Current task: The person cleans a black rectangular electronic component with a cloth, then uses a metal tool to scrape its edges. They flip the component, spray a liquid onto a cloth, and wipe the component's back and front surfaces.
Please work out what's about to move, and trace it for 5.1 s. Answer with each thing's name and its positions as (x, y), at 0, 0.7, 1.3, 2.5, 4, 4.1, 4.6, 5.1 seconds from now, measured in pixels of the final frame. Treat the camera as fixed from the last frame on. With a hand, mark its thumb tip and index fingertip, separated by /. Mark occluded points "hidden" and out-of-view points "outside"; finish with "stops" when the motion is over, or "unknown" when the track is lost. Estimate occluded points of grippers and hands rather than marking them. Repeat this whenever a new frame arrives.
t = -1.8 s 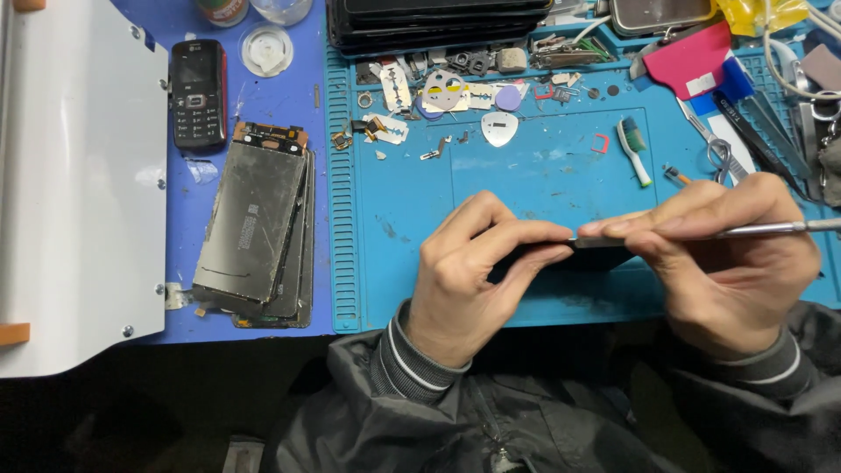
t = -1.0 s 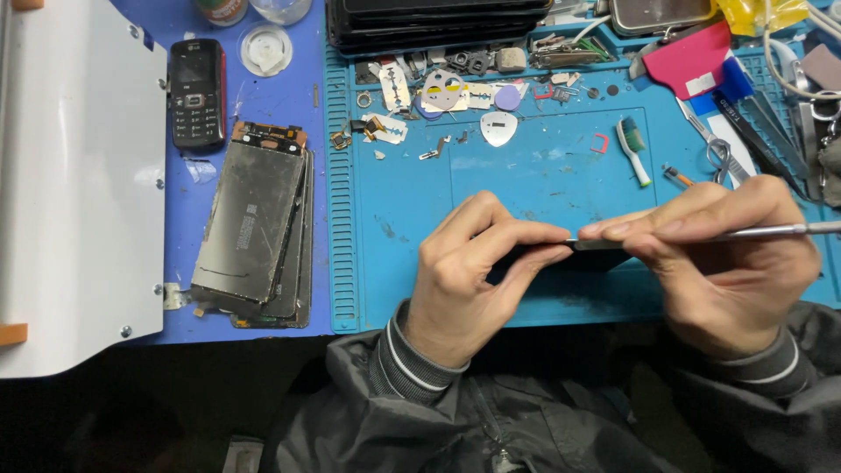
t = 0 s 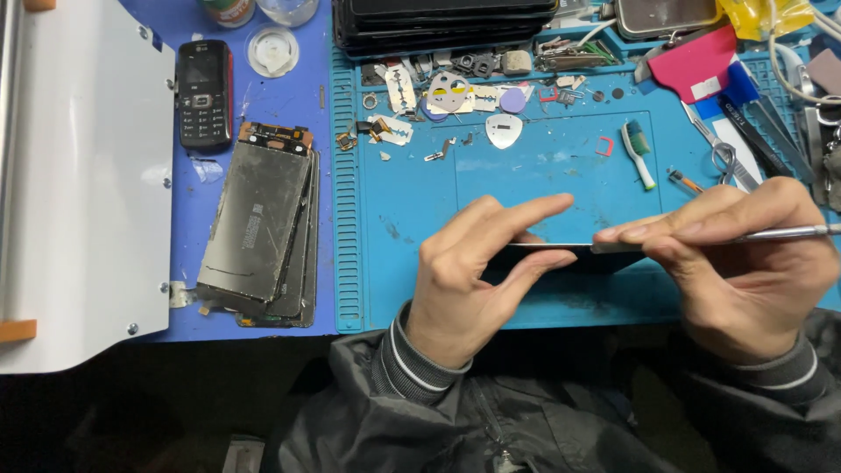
thin metal scraping tool: (738, 238) (723, 233) (741, 229) (678, 239) (674, 226) (691, 222) (715, 225) (670, 233)
left hand: (569, 260)/(565, 213) (567, 255)/(552, 246) (570, 255)/(553, 244) (579, 254)/(564, 245) (580, 254)/(558, 237) (581, 253)/(556, 242) stops
right hand: (646, 245)/(696, 226) (641, 242)/(695, 222) (668, 226)/(721, 212) (619, 262)/(600, 243) (607, 249)/(605, 234) (621, 249)/(620, 236) (645, 251)/(635, 237) (619, 255)/(620, 236)

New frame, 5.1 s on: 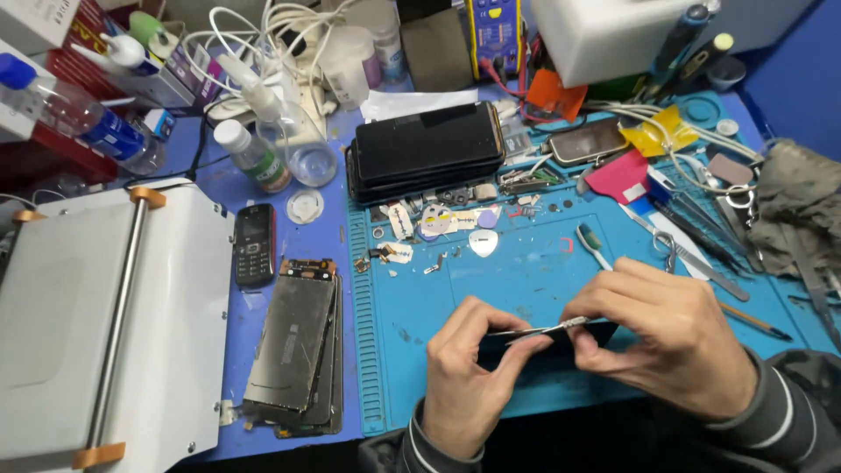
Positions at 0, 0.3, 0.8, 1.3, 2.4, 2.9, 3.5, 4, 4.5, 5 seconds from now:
thin metal scraping tool: (607, 315) (589, 321) (605, 338) (636, 334) (610, 323) (620, 312) (618, 314) (624, 319) (611, 320) (612, 325)
right hand: (577, 338)/(570, 323) (561, 346)/(550, 326) (562, 349)/(562, 322) (587, 338)/(583, 320) (565, 334)/(557, 321) (585, 332)/(575, 325) (582, 340)/(574, 327) (585, 346)/(576, 323) (571, 345)/(566, 318) (575, 354)/(565, 326)

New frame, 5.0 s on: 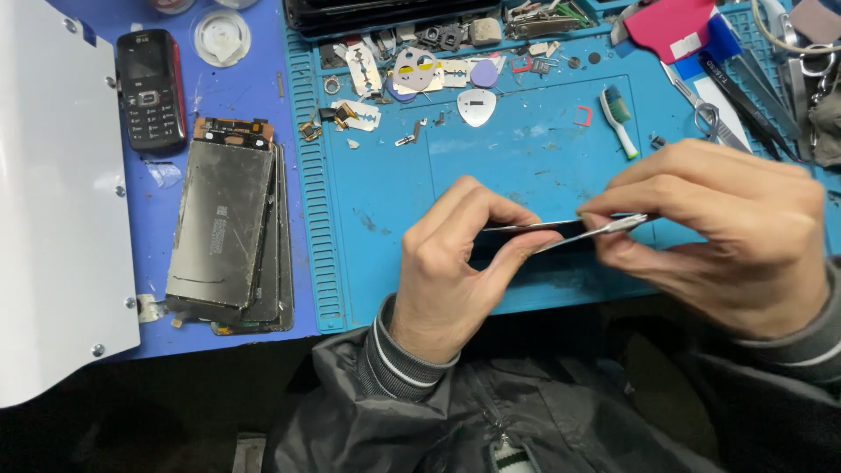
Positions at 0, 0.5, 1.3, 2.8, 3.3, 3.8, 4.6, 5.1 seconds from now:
thin metal scraping tool: (664, 214) (693, 217) (701, 215) (785, 201) (708, 215) (701, 205) (717, 167) (730, 202)
left hand: (556, 238)/(529, 230) (556, 238)/(530, 233) (557, 238)/(530, 231) (563, 241)/(535, 234) (563, 245)/(536, 239) (563, 247)/(534, 243) (550, 249)/(507, 155) (551, 250)/(501, 152)
right hand: (598, 245)/(597, 211) (616, 243)/(614, 207) (615, 238)/(621, 203) (697, 184)/(694, 168) (636, 229)/(625, 223) (633, 227)/(635, 222) (671, 214)/(679, 160) (655, 228)/(650, 218)

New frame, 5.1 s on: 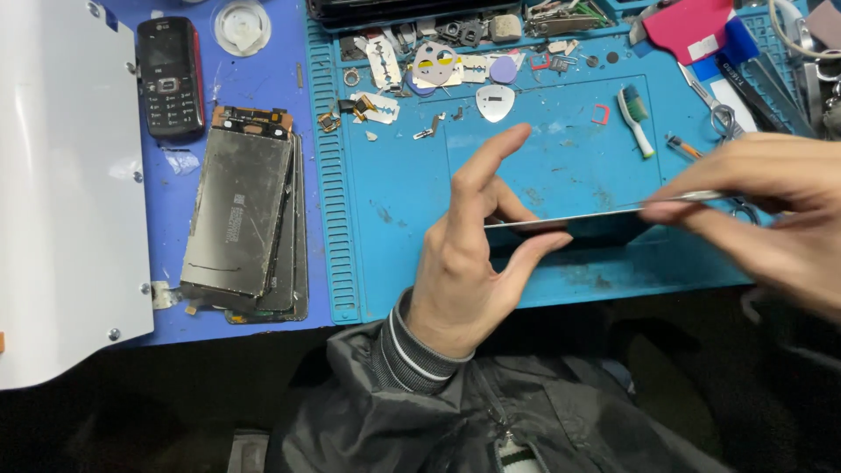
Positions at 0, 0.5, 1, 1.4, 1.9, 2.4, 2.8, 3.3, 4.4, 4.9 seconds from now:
black phone display panel with silver back: (574, 229) (578, 208) (604, 245) (576, 295) (613, 183) (595, 183) (614, 172) (573, 200) (517, 169) (523, 187)
thin metal scraping tool: (736, 194) (720, 166) (738, 175) (712, 216) (746, 130) outside (753, 136) (704, 130) (671, 224) (692, 245)
left hand: (562, 239)/(516, 140) (539, 206)/(549, 168) (558, 213)/(570, 200) (582, 217)/(546, 246) (553, 205)/(551, 180) (521, 201)/(518, 171) (562, 231)/(538, 212) (559, 201)/(559, 184) (528, 205)/(479, 132) (374, 168)/(434, 102)
right hand: (663, 221)/(658, 212) (668, 175)/(662, 162) (679, 188)/(665, 173) (645, 221)/(630, 200) (707, 155)/(695, 119) (780, 87)/(753, 90) (672, 144)/(671, 158) (658, 129)/(644, 71) (583, 231)/(597, 221) (600, 246)/(605, 239)

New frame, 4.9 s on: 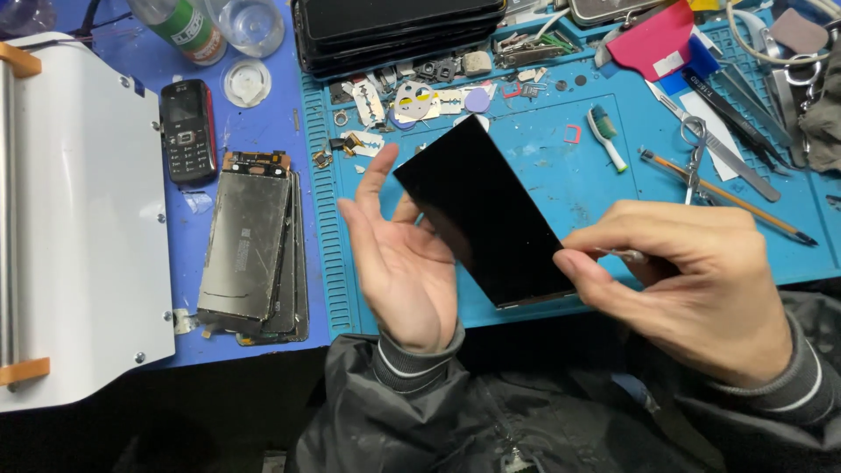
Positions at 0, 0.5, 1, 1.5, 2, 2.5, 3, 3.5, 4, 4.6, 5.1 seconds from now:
black phone display panel with silver back: (486, 214) (546, 260) (564, 247) (559, 240) (560, 238) (567, 237) (565, 237) (564, 233) (559, 232) (563, 234) (568, 234)
thin metal scraping tool: (650, 259) (716, 135) (671, 188) (651, 186) (657, 184) (686, 134) (636, 161) (709, 84) (639, 155) (627, 156) (658, 153)
left hand: (347, 208)/(402, 143) (548, 272)/(535, 210) (561, 275)/(556, 215) (560, 268)/(556, 210) (561, 265)/(551, 212) (564, 267)/(555, 212) (564, 267)/(553, 209) (566, 261)/(548, 205) (561, 259)/(548, 198) (566, 262)/(551, 202) (567, 263)/(554, 210)
right hand: (566, 265)/(569, 258) (636, 156)/(629, 160) (585, 208)/(575, 186) (566, 204)/(552, 179) (573, 200)/(553, 169) (602, 136)/(595, 136) (556, 187)/(556, 183) (659, 104)/(665, 145) (563, 180)/(555, 158) (568, 185)/(557, 185) (598, 187)/(588, 187)

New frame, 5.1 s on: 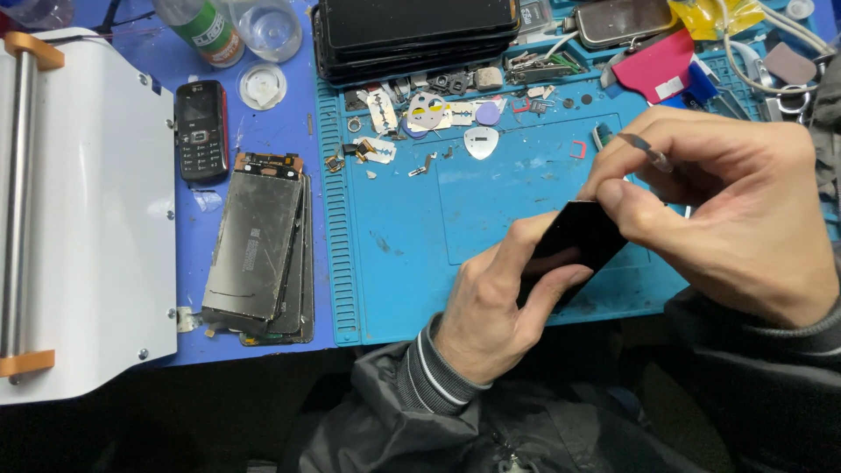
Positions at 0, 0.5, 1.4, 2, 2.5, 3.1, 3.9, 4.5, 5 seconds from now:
black phone display panel with silver back: (582, 246) (582, 250) (573, 251) (610, 182) (608, 192) (554, 260) (556, 244) (564, 245) (595, 239)
thin metal scraping tool: (674, 172) (649, 175) (667, 216) (763, 118) (734, 148) (793, 147) (774, 127) (770, 120) (793, 110)
left hand: (579, 274)/(570, 222) (582, 276)/(575, 226) (609, 325)/(579, 197) (525, 246)/(517, 183) (553, 268)/(520, 190) (500, 251)/(483, 187) (468, 250)/(470, 215) (499, 251)/(474, 201) (506, 241)/(503, 230)
right hand: (614, 201)/(605, 201) (583, 202)/(579, 209) (607, 244)/(593, 179) (710, 140)/(737, 110) (702, 161)/(703, 111) (789, 171)/(773, 110) (785, 139)/(779, 111) (785, 143)/(790, 105) outside

